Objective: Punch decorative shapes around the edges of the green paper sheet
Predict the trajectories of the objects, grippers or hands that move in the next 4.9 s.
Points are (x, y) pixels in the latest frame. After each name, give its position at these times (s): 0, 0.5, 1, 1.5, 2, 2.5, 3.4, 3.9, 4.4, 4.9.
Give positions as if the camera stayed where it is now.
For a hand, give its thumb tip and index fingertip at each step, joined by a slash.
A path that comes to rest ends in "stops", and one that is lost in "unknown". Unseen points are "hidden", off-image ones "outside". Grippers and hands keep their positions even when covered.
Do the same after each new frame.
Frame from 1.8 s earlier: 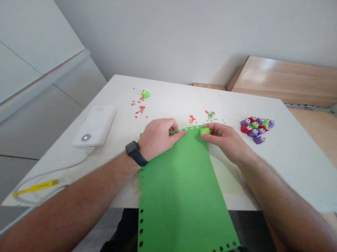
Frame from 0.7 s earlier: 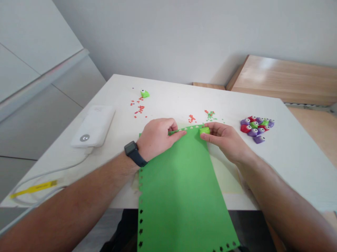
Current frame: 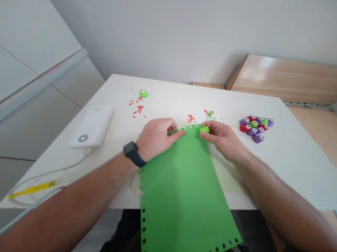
green paper sheet: (182, 183) (185, 181) (188, 180) (188, 179) (189, 179) (188, 178) (192, 168) (191, 168) (189, 169) (190, 172)
small green craft punch: (204, 130) (203, 130) (203, 129) (205, 127) (215, 119) (216, 119) (219, 118) (220, 118) (237, 117) (233, 117)
left hand: (184, 133)/(175, 134) (184, 133)/(176, 134) (184, 134)/(177, 133) (180, 130)/(177, 133) (180, 130)/(177, 133) (180, 130)/(176, 133) (172, 121)/(172, 123) (172, 120)/(171, 122) (173, 122)/(172, 124) (173, 123)/(172, 125)
right hand: (199, 134)/(200, 129) (198, 133)/(199, 128) (198, 133)/(199, 127) (201, 132)/(201, 125) (210, 123)/(211, 116) unknown

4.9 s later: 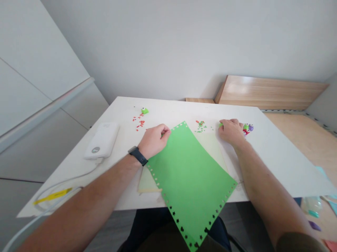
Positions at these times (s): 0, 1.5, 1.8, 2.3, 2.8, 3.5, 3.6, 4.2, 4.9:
green paper sheet: (188, 174) (191, 175) (191, 178) (190, 179) (189, 177) (182, 169) stops
small green craft punch: (145, 111) (145, 111) (145, 111) (150, 110) (174, 115) (194, 123) stops
left hand: (171, 132)/(170, 134) (171, 135)/(171, 138) (171, 135)/(171, 138) (171, 135)/(172, 138) (171, 135)/(172, 138) (167, 130)/(168, 133) stops
right hand: (222, 127)/(219, 123) (188, 118)/(187, 112) (152, 113)/(152, 105) (150, 112)/(150, 109) (173, 117)/(175, 115) (196, 124)/(193, 125) (197, 123)/(194, 124) (199, 121)/(194, 125) (199, 122)/(197, 119)

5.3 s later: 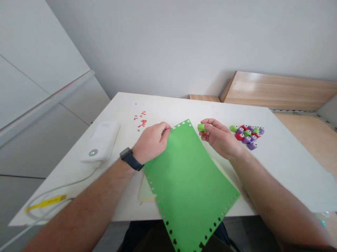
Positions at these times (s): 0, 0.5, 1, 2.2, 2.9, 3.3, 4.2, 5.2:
green paper sheet: (187, 175) (187, 176) (186, 178) (185, 182) stops
small green craft punch: (202, 127) (200, 130) (199, 131) (196, 135) stops
left hand: (170, 131)/(171, 133) (171, 132)/(172, 135) (171, 132)/(173, 134) (174, 134)/(175, 137) stops
right hand: (206, 126)/(204, 123) (199, 130)/(198, 125) (198, 133)/(197, 126) (194, 138)/(192, 132) stops

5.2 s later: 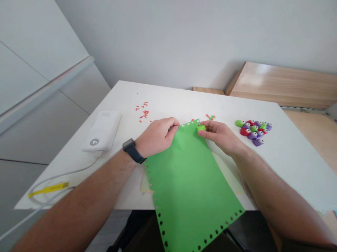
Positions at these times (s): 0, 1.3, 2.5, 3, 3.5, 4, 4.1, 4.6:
small green craft punch: (201, 129) (202, 129) (208, 123) (216, 117) (218, 116) (220, 114) (221, 114) (218, 115)
right hand: (197, 133)/(196, 127) (197, 132)/(196, 128) (204, 125)/(204, 121) (213, 116)/(213, 116) (213, 118)/(215, 113) (216, 119)/(218, 109) (217, 118)/(220, 108) (218, 112)/(217, 113)

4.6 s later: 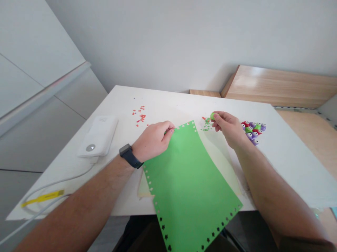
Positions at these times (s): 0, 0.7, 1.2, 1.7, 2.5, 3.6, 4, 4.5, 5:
green paper sheet: (185, 177) (185, 175) (186, 174) (188, 159) (180, 160) stops
small green craft punch: (213, 117) (206, 125) (201, 133) (209, 121) (206, 124) (210, 121) (209, 121) stops
left hand: (173, 131)/(175, 134) (172, 130)/(173, 132) (174, 128)/(173, 130) (163, 114)/(157, 116) (166, 116)/(164, 112) (170, 120)/(168, 116) stops
right hand: (213, 114)/(212, 115) (206, 126)/(204, 127) (201, 138)/(197, 135) (208, 123)/(205, 122) (203, 125)/(202, 125) (207, 121)/(206, 121) (208, 120)/(206, 120) stops

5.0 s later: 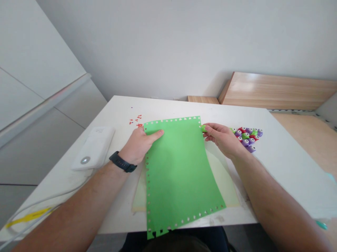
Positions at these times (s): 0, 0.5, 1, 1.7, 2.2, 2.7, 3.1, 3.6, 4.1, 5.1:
right hand: (205, 127)/(202, 128) (205, 127)/(202, 128) (203, 129)/(201, 128) (201, 133)/(199, 130) stops

